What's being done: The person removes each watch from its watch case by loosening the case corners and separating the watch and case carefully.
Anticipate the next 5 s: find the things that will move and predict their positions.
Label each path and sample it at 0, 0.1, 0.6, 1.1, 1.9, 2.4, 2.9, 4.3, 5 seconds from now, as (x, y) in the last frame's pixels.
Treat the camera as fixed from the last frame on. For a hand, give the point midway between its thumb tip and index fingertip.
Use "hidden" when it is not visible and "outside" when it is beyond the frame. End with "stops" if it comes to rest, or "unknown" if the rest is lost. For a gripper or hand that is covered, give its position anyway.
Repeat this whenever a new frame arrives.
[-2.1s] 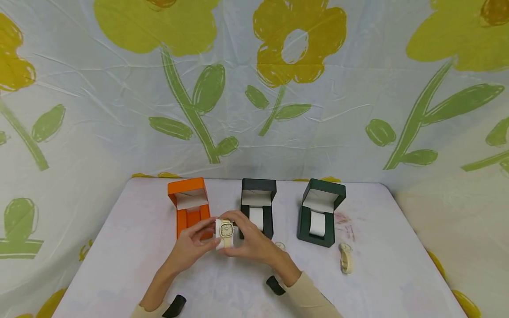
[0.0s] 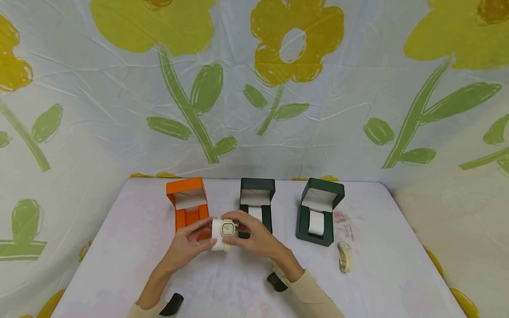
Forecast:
square-faced cream watch: (228, 231) (228, 231) (228, 227) (228, 226) (229, 228) (228, 237) (225, 248) (226, 253) (225, 253)
white watch cushion: (220, 235) (219, 234) (218, 230) (216, 228) (213, 227) (209, 225) stops
left hand: (223, 231) (222, 231) (222, 228) (220, 227) (215, 225) (211, 223) stops
right hand: (231, 231) (232, 230) (233, 225) (233, 223) (234, 226) (233, 234) (230, 246) (232, 247) (232, 242)

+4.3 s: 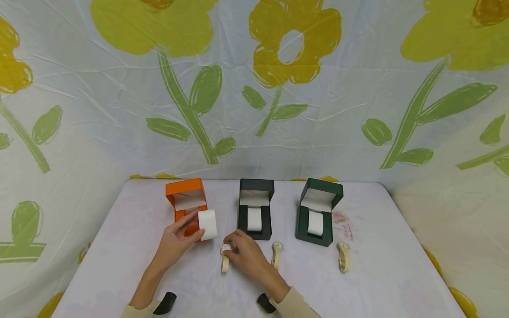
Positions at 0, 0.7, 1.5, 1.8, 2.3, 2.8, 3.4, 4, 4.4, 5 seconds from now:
white watch cushion: (208, 224) (207, 225) (208, 225) (208, 224) (204, 222) (199, 220) (191, 217) (188, 219) (190, 220) (191, 224)
left hand: (209, 223) (209, 223) (209, 223) (210, 222) (205, 220) (201, 218) (193, 215) (189, 216) (192, 217) (194, 221)
right hand: (232, 248) (232, 243) (229, 222) (222, 216) (217, 214) (211, 212) (203, 210) (199, 212) (201, 213) (203, 217)

